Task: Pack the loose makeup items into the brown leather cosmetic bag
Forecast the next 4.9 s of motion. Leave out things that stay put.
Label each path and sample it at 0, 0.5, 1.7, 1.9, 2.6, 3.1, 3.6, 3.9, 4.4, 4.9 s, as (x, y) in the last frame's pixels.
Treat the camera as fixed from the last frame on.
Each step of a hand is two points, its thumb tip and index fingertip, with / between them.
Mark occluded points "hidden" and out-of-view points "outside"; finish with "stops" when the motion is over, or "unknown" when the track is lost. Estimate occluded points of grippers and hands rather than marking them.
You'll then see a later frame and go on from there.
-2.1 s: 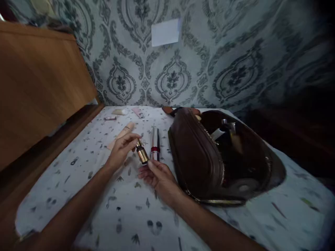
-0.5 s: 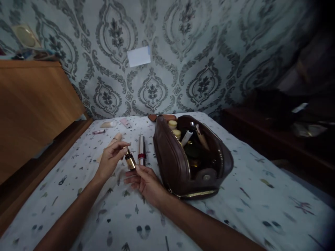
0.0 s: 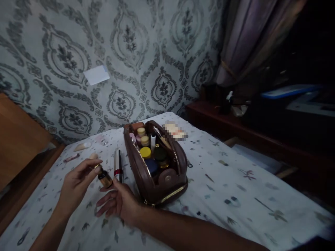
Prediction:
small amber bottle with gold label: (104, 178) (107, 174) (139, 146) (139, 148) hidden hidden hidden hidden hidden hidden
left hand: (99, 168)/(100, 164) (101, 164)/(100, 160) (140, 143)/(138, 142) (137, 144)/(135, 143) (136, 147)/(136, 145) (135, 149)/(135, 146) (134, 151)/(136, 149) (136, 151)/(136, 149) (145, 142)/(141, 145) (147, 143)/(136, 150)
right hand: (115, 175)/(99, 192) (116, 172)/(99, 192) (109, 178)/(97, 197) stops

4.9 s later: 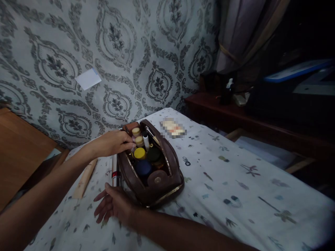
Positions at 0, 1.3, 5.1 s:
left hand: (137, 144)/(127, 152) (95, 181)/(99, 181) (66, 168)/(70, 165)
right hand: (106, 180)/(95, 202) (106, 179)/(95, 202) (71, 235)/(67, 234)

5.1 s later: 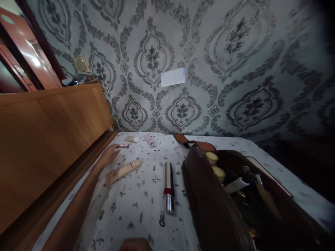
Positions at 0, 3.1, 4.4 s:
pink lip gloss tube: (122, 146) (122, 145) (154, 176)
silver tube with red band: (169, 187) (169, 187) (174, 181)
left hand: (119, 150)/(121, 148) (123, 148)/(122, 149) (154, 186)/(155, 183)
right hand: (128, 236)/(122, 228) (128, 234)/(118, 250) (167, 205)/(166, 187)

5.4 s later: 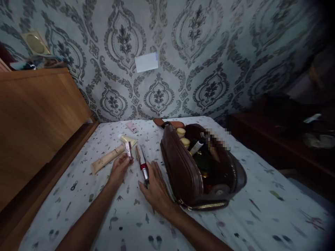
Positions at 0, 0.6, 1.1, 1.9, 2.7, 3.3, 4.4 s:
pink lip gloss tube: (129, 151) (139, 158) (142, 160) (140, 164) (139, 166) (142, 155) (219, 162)
left hand: (130, 157)/(130, 155) (141, 167)/(143, 164) (144, 170)/(143, 168) (139, 165)/(142, 167) (134, 160)/(134, 159) (139, 150)/(134, 147) (216, 159)/(215, 153)
right hand: (142, 182)/(146, 162) (145, 175)/(142, 165) (144, 175)/(145, 165) (145, 174)/(144, 166) (144, 174)/(143, 168) (143, 175)/(145, 168) (146, 174)/(145, 170)

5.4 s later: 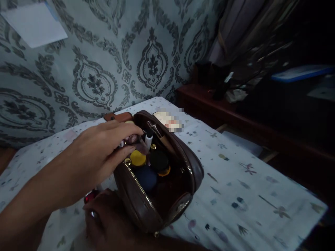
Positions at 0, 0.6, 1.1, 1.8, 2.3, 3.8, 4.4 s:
pink lip gloss tube: (131, 141) (127, 131) (120, 134) hidden hidden hidden hidden
left hand: (139, 149)/(143, 140) (137, 133)/(139, 125) (131, 134)/(129, 132) (131, 144)/(128, 145) (138, 137)/(137, 140) (132, 167)/(132, 162) (147, 138)/(141, 136)
right hand: (86, 218)/(83, 210) (87, 220)/(85, 210) (87, 222)/(83, 213) (87, 221)/(83, 212) (86, 221)/(82, 213) (85, 221)/(79, 219) (85, 221)/(83, 221)

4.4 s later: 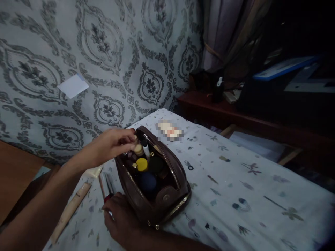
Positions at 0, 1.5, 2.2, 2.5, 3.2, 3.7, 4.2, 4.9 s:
long peach cosmetic tube: (71, 210) (70, 205) (67, 220) (72, 218) (73, 220) (73, 221) (78, 218) (81, 212)
left hand: (135, 147)/(135, 146) (74, 208)/(74, 203) (76, 209)/(91, 192) (77, 209)/(95, 190) (77, 210)/(92, 195) (78, 210)/(92, 196) (81, 209)/(95, 194) (95, 216)/(99, 200)
right hand: (105, 215)/(104, 214) (106, 211)/(99, 215) (94, 222)/(100, 216) (94, 221)/(107, 217) (100, 224)/(107, 216) (100, 227)/(105, 215) stops

